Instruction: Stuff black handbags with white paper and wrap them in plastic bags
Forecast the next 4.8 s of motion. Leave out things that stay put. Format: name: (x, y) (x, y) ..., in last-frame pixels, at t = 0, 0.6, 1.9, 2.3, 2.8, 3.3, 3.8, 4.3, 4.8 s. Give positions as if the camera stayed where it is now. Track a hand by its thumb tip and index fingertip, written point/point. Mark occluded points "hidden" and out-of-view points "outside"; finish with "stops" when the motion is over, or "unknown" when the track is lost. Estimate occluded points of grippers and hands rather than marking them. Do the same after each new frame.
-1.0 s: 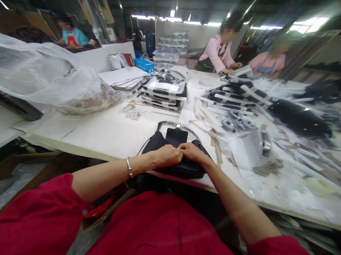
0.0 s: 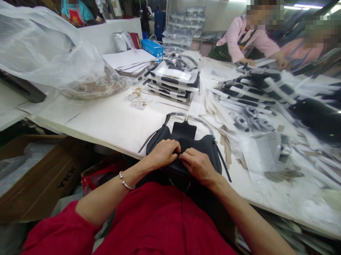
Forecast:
small white wrapping scrap: (182, 155) (180, 162) (181, 160) (180, 158) (179, 155) (180, 158) (177, 168) (229, 198) (290, 198)
left hand: (176, 155)/(178, 153) (178, 161)/(180, 161) (178, 161)/(181, 160) (177, 159)/(179, 160) (178, 158)/(179, 155) (176, 158)/(179, 156) (174, 154)/(182, 156) (178, 152)/(181, 153) (181, 152)/(181, 151)
right hand: (183, 159)/(181, 162) (184, 161)/(182, 163) (185, 159)/(186, 163) (183, 160)/(184, 162) (183, 154)/(184, 157) (186, 160)/(185, 163) (183, 168)/(182, 171) (231, 196)/(235, 206) (280, 196)/(279, 199)

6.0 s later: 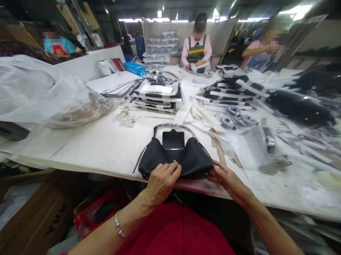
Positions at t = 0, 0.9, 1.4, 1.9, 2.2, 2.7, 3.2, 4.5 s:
black handbag: (175, 157) (151, 161) (184, 150) (178, 146) (175, 143) stops
narrow clear plastic sleeve: hidden hidden hidden hidden hidden (304, 165) (331, 159) (167, 180)
right hand: (215, 164)/(208, 159) (189, 132)/(187, 121) (198, 148)/(194, 142) (330, 181)/(339, 175) (324, 174)/(323, 175) (288, 166)/(293, 169) (294, 162)/(291, 159) (170, 173)/(173, 177)

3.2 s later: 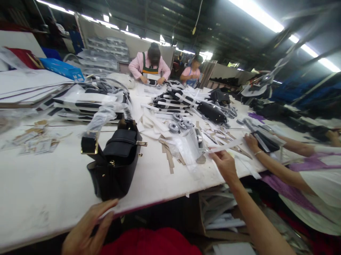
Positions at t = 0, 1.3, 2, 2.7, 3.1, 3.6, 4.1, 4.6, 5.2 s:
black handbag: (116, 163) (116, 163) (116, 163) (116, 163) (116, 163) (101, 168) (98, 171) (107, 166) (112, 163)
narrow clear plastic sleeve: (224, 147) (100, 219) (85, 236) (85, 237) (91, 225) (74, 244) (75, 245) (76, 239) (91, 215)
left hand: (121, 217)/(124, 205) (94, 220)/(96, 225) (83, 233)/(97, 232) (98, 231)/(96, 230) (77, 229)/(76, 237) outside outside (77, 245)/(79, 244) (93, 192)/(94, 199)
right hand: (210, 153)/(209, 151) (104, 207)/(110, 210) (70, 251)/(86, 223) (91, 230)/(100, 228) (106, 214)/(110, 210) (73, 234)/(86, 224) (71, 233)/(83, 228) (82, 227)/(90, 232) (122, 194)/(123, 188)

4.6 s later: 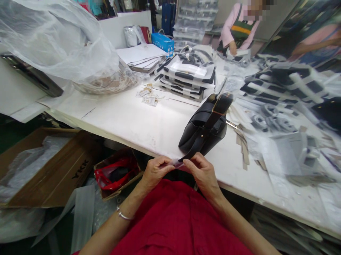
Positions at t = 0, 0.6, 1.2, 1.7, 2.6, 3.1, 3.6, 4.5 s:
black handbag: (204, 128) (207, 128) (210, 121) (208, 122) (207, 127) (208, 127) stops
narrow clear plastic sleeve: (176, 164) (189, 156) (187, 165) (186, 171) (192, 163) (194, 161) (194, 160) (195, 152)
left hand: (175, 167)/(174, 167) (191, 142)/(189, 147) (196, 136)/(191, 140) (194, 144)/(198, 141) (195, 160)/(198, 169) (176, 169)/(183, 157) (201, 141)/(197, 151) (203, 143)/(195, 146)
right hand: (185, 160)/(185, 165) (211, 156)/(205, 152) (201, 139)/(196, 145) (200, 138)/(198, 146) (201, 136)/(201, 149) (203, 136)/(203, 150) (204, 137)/(204, 150) (332, 162)/(324, 168)

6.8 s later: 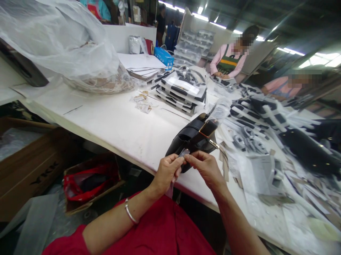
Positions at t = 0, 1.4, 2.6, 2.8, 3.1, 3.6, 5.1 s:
narrow clear plastic sleeve: (176, 171) (180, 164) (175, 181) (179, 168) (182, 173) (177, 173) (175, 173)
piece of clear tape: (185, 157) (186, 164) (183, 168) hidden hidden hidden hidden
left hand: (184, 157)/(183, 165) (183, 162)/(181, 169) (183, 163)/(185, 173) (182, 163)/(184, 172) (184, 165)/(183, 175) (166, 192)/(163, 192) (202, 132)/(201, 118)
right hand: (186, 155)/(189, 161) (195, 163)/(189, 169) (179, 164)/(180, 172) (188, 162)/(185, 169) (183, 159)/(175, 162) (180, 164)/(175, 167) (210, 136)/(207, 145)

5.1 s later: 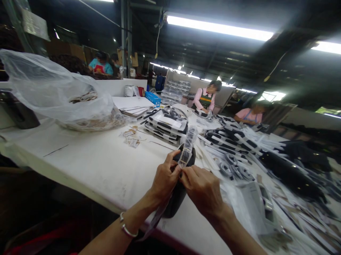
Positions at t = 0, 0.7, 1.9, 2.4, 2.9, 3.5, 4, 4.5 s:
black handbag: (177, 181) (177, 178) (182, 181) (174, 182) (175, 178) (176, 175) (172, 169) (174, 167)
narrow clear plastic sleeve: (157, 216) (159, 215) (164, 210) (164, 210) (164, 210) (164, 210) (149, 155) hidden
left hand: (181, 166)/(180, 152) (164, 183)/(169, 186) (183, 178)/(182, 180) unknown
right hand: (187, 170)/(187, 179) (172, 192)/(172, 199) (187, 140)/(184, 131) (193, 148)/(191, 143) (188, 206)/(185, 195) (204, 149)/(195, 149) (202, 168)/(193, 175) (166, 208)/(166, 208)

